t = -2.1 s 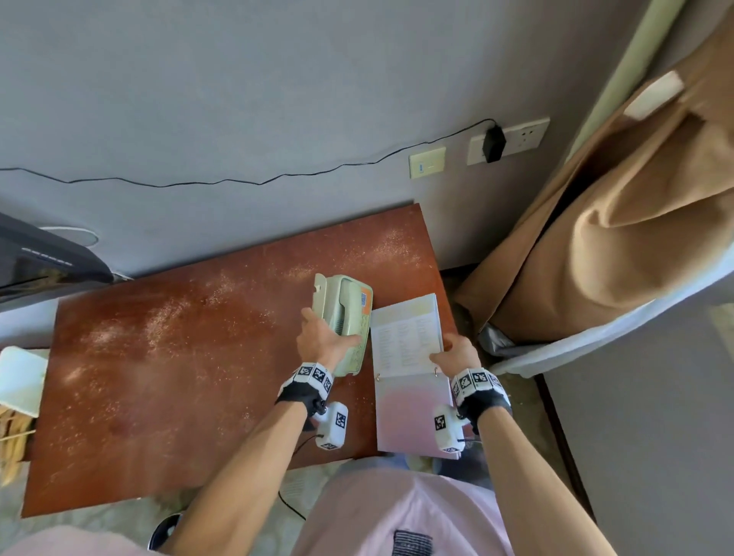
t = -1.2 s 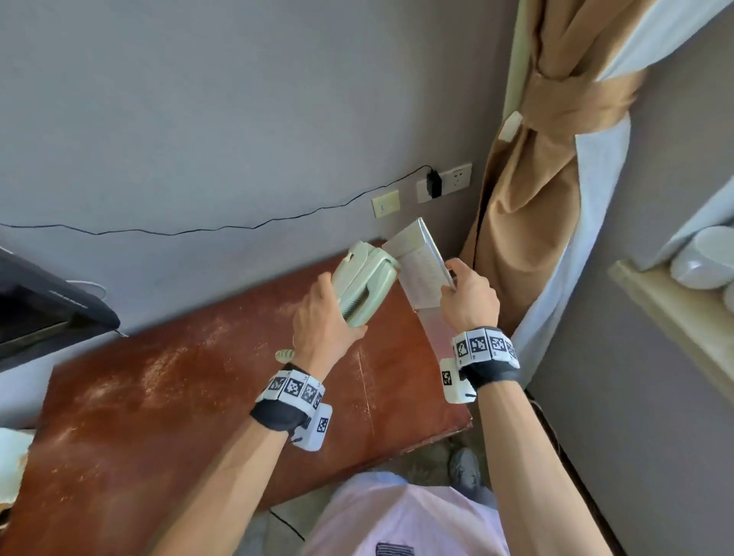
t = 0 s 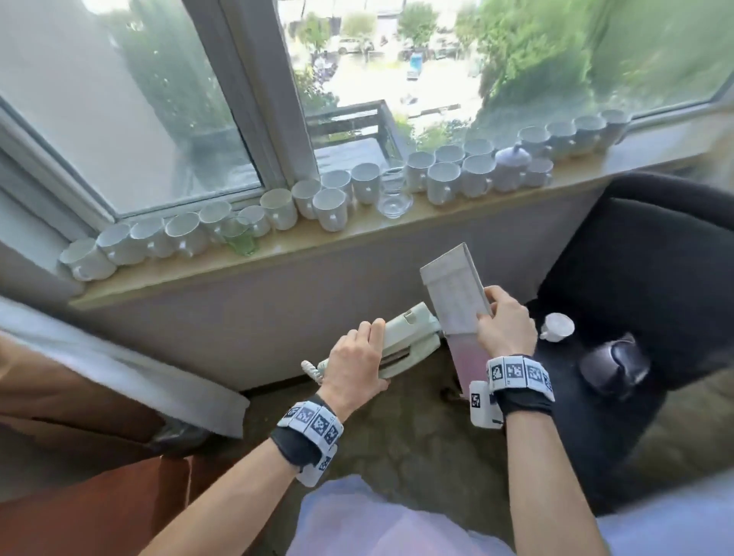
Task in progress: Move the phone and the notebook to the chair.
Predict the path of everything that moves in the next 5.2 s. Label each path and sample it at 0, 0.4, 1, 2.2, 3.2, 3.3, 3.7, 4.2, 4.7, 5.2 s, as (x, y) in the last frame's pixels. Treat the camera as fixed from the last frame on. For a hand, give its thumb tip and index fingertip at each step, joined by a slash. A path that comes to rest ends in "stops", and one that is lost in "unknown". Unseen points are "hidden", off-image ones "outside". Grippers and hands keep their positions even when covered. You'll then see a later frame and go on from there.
pale green desk telephone: (396, 342) (513, 316) (548, 297) (527, 374) (518, 369) stops
pink and white open notebook: (463, 321) (605, 328) (633, 348) (587, 419) (586, 410) (585, 410) (584, 410) (592, 410) stops
left hand: (388, 394)/(377, 333) (486, 348)/(498, 301) (550, 309)/(534, 285) (525, 381)/(506, 355) (520, 361)/(499, 342) (518, 358)/(499, 341) (513, 358)/(505, 344) (520, 364)/(507, 345) (519, 361)/(509, 353) (538, 321)/(532, 310)
right hand: (485, 315)/(483, 298) (626, 334)/(623, 317) (654, 386)/(654, 374) (608, 446)/(606, 441) (547, 425)/(586, 401) (546, 425)/(586, 400) (560, 424)/(582, 401) (579, 412)/(585, 404) (579, 416)/(583, 407) (571, 359)/(579, 351)

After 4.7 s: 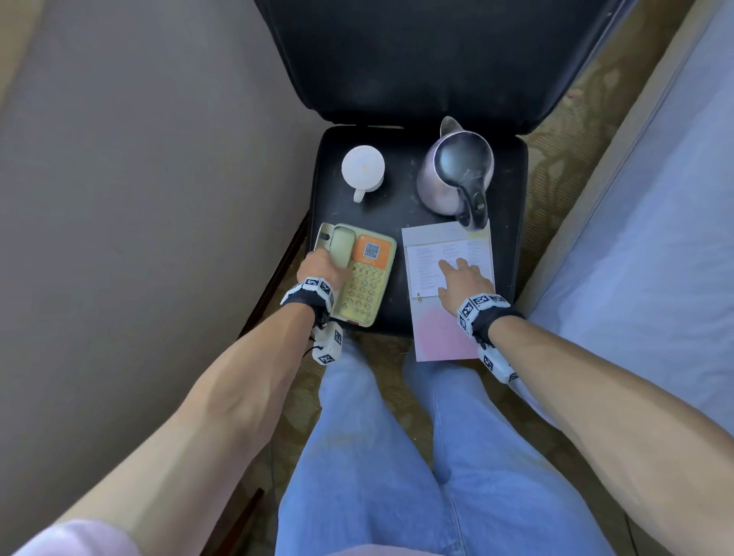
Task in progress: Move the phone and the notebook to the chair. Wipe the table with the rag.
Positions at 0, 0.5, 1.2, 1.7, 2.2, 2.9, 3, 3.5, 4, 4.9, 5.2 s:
left hand: (345, 270)/(329, 267) (292, 264)/(275, 244) outside outside outside outside outside outside outside outside outside
right hand: (444, 286)/(443, 263) (380, 265)/(386, 233) outside outside outside outside outside outside outside outside outside

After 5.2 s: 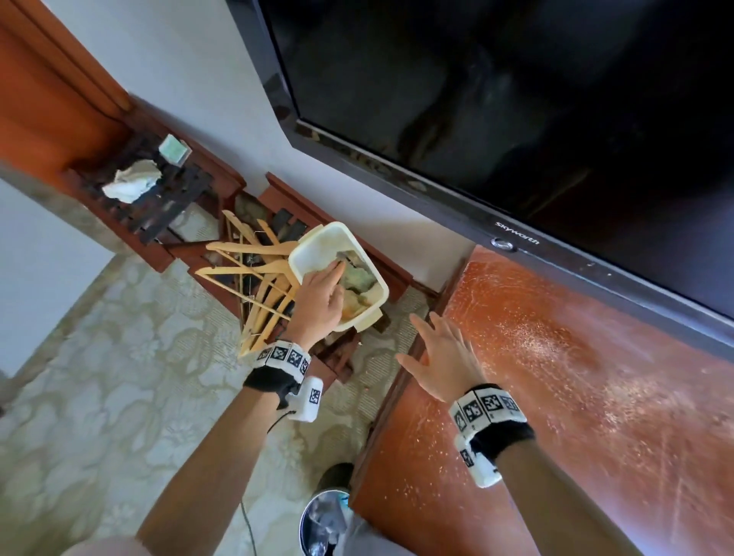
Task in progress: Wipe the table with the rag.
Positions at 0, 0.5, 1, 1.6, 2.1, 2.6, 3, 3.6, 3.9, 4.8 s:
olive green rag: (354, 273) (533, 422) outside outside outside outside (665, 552) (594, 543) (615, 548) (437, 429)
left hand: (339, 287)/(343, 262) (545, 501)/(571, 437) outside outside outside outside outside/(704, 546) outside outside/(629, 552) (358, 515)/(352, 485)
right hand: (399, 352)/(414, 312) (570, 476)/(555, 426) outside outside outside outside outside outside/(700, 508) outside/(648, 552) (442, 459)/(432, 432)

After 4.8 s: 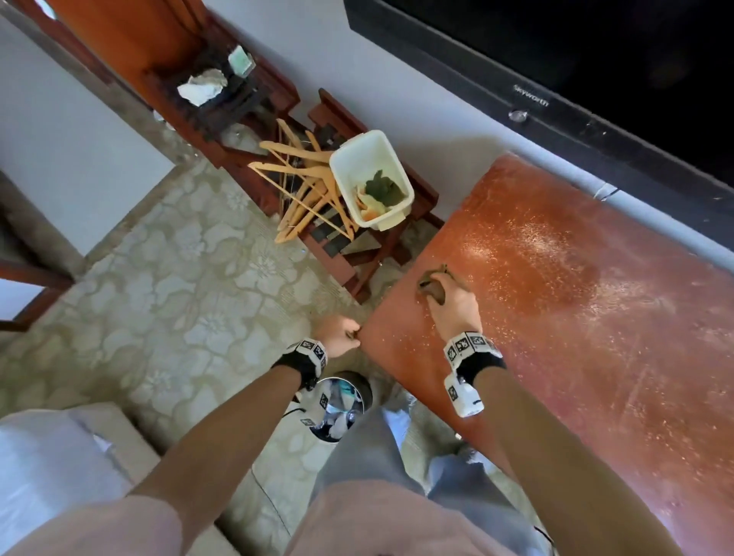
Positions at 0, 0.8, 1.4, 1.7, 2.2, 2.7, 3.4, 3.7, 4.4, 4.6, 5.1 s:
olive green rag: (434, 287) (373, 315) (395, 366) (447, 401) (420, 377) (391, 305) (407, 384) (417, 387) (432, 262) (431, 258) (431, 358)
left hand: (357, 347)/(356, 329) (339, 328)/(350, 327) (373, 344)/(384, 306) (384, 373)/(388, 306) (385, 375)/(388, 305) (387, 373)/(367, 301) (384, 377)/(373, 306) (389, 378)/(407, 294) stops
right hand: (433, 299)/(428, 278) (379, 334)/(367, 320) (413, 391)/(392, 373) (471, 428)/(442, 406) (436, 401)/(414, 382) (399, 320)/(386, 309) (419, 411)/(405, 398) (429, 416)/(415, 399) (442, 277)/(425, 270) (443, 273)/(425, 265) (446, 386)/(430, 372)

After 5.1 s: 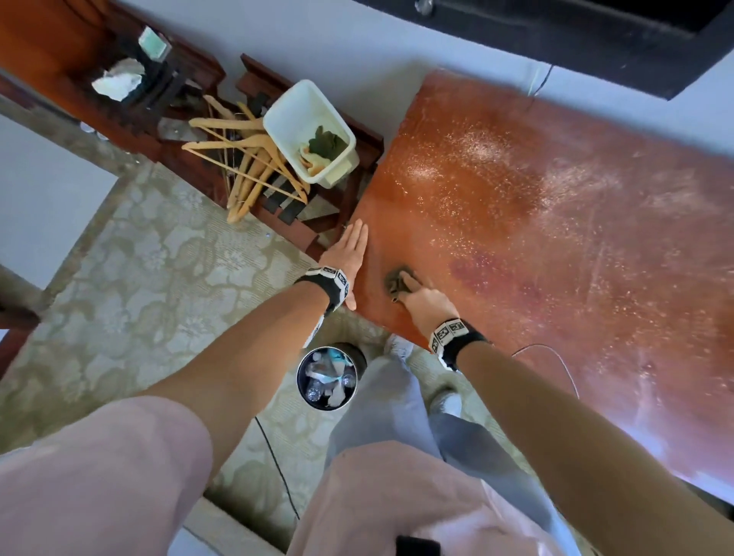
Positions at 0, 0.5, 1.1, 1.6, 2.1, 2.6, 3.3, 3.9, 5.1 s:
olive green rag: (398, 283) (430, 314) (405, 237) (407, 236) (421, 296) (461, 348) (470, 338) (409, 222) (419, 258)
left hand: (357, 312)/(362, 224) (354, 312)/(390, 234) (353, 311)/(385, 236) (353, 313)/(382, 232) (358, 301)/(387, 224) (388, 313)/(394, 237) (404, 322)/(397, 241) (386, 270)/(370, 204) (382, 271)/(366, 203)
right hand: (417, 307)/(400, 299) (451, 337)/(430, 327) (418, 263)/(402, 251) (404, 252)/(411, 239) (444, 316)/(425, 296) (493, 372)/(468, 355) (492, 355)/(472, 335) (428, 231)/(412, 221) (440, 276)/(429, 264)

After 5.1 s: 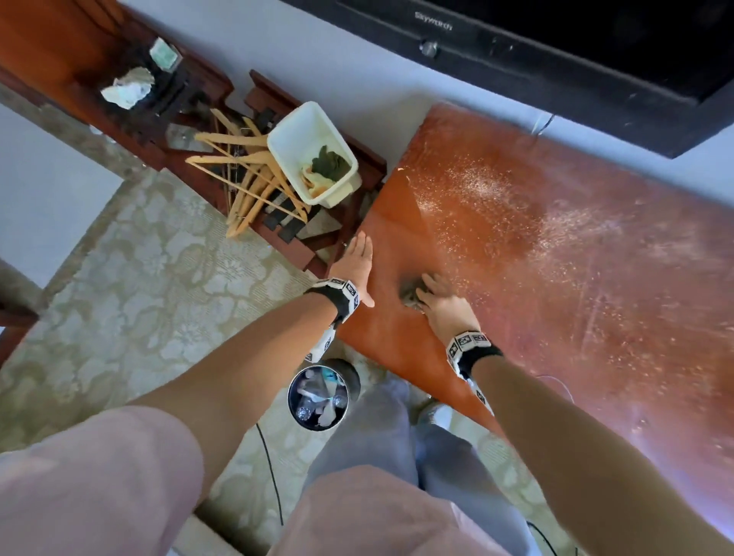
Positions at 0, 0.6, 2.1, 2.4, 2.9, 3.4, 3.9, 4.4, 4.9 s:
olive green rag: (413, 292) (443, 327) (439, 306) (448, 329) (431, 242) (401, 160) (399, 177) (431, 296) (461, 302)
left hand: (374, 305)/(362, 235) (373, 308)/(375, 229) (372, 307)/(376, 228) (386, 288)/(403, 209) (388, 276)/(407, 207) (389, 275)/(403, 205) (387, 274)/(402, 204) (389, 278)/(404, 205) (416, 271)/(418, 192)
right hand: (433, 313)/(422, 298) (464, 342)/(446, 320) (456, 323)/(439, 300) (461, 345)/(447, 322) (440, 252)/(429, 237) (416, 166)/(405, 163) (415, 190)/(400, 180) (450, 313)/(431, 293) (470, 318)/(460, 301)

